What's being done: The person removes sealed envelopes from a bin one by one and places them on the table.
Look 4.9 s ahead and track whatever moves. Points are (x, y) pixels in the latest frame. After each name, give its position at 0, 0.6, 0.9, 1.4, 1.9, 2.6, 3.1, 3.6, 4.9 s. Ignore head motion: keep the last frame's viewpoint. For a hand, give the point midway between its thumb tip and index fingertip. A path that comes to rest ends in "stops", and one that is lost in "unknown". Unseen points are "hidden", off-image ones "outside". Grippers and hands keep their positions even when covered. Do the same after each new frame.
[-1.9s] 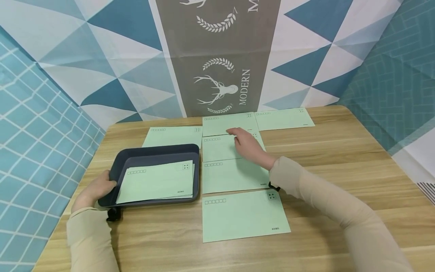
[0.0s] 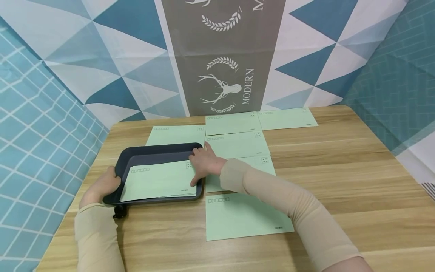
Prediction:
light green envelope: (160, 181) (160, 178) (160, 179) (160, 177) (159, 169) (166, 163) (187, 157) (200, 148) (247, 124)
right hand: (186, 173) (185, 171) (185, 171) (186, 168) (192, 163) (194, 149) (209, 135) (227, 130) (277, 117)

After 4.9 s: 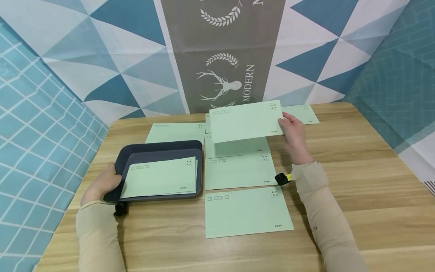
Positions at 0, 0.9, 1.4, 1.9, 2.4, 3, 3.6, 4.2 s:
light green envelope: (247, 122) (280, 127) (291, 129) (297, 132) (299, 134) (296, 136) stops
right hand: (278, 115) (312, 117) (323, 124) (330, 126) (330, 129) (324, 136) (316, 140) (317, 139)

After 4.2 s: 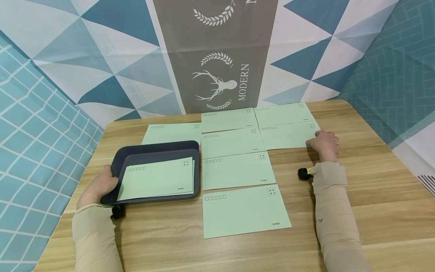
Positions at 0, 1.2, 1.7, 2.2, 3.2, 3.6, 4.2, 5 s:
right hand: (312, 137) (253, 130) (210, 139) (185, 157) (182, 170) (181, 169) (181, 168) (181, 172)

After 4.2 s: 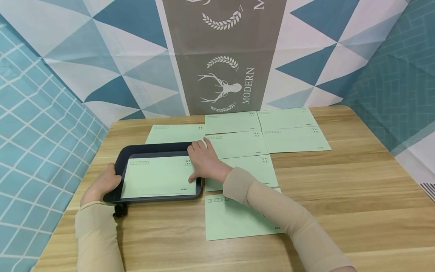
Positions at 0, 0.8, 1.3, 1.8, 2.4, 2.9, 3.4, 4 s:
light green envelope: (160, 177) (158, 174) (160, 170) (170, 167) (200, 156) (228, 147) (252, 140) (280, 148)
right hand: (185, 169) (185, 172) (186, 164) (198, 150) (228, 137) (260, 130) (283, 127) (312, 137)

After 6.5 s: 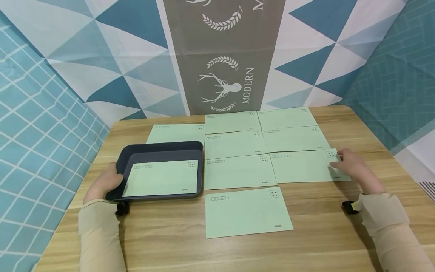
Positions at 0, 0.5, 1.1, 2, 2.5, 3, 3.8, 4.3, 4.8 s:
light green envelope: (162, 178) (162, 178) (162, 178) (162, 178) (162, 179) (162, 178) (160, 176) (161, 172) (161, 168)
right hand: (334, 158) (312, 156) (249, 162) (191, 163) (185, 173) (186, 173) (185, 173) (185, 169) (185, 164)

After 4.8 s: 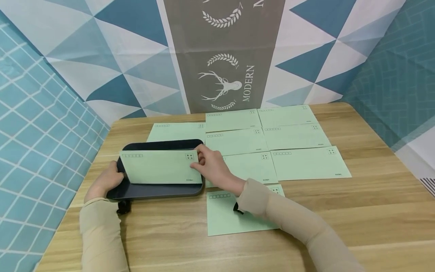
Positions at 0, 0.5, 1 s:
light green envelope: (162, 167) (183, 160) (214, 150)
right hand: (186, 162) (212, 146) (246, 138)

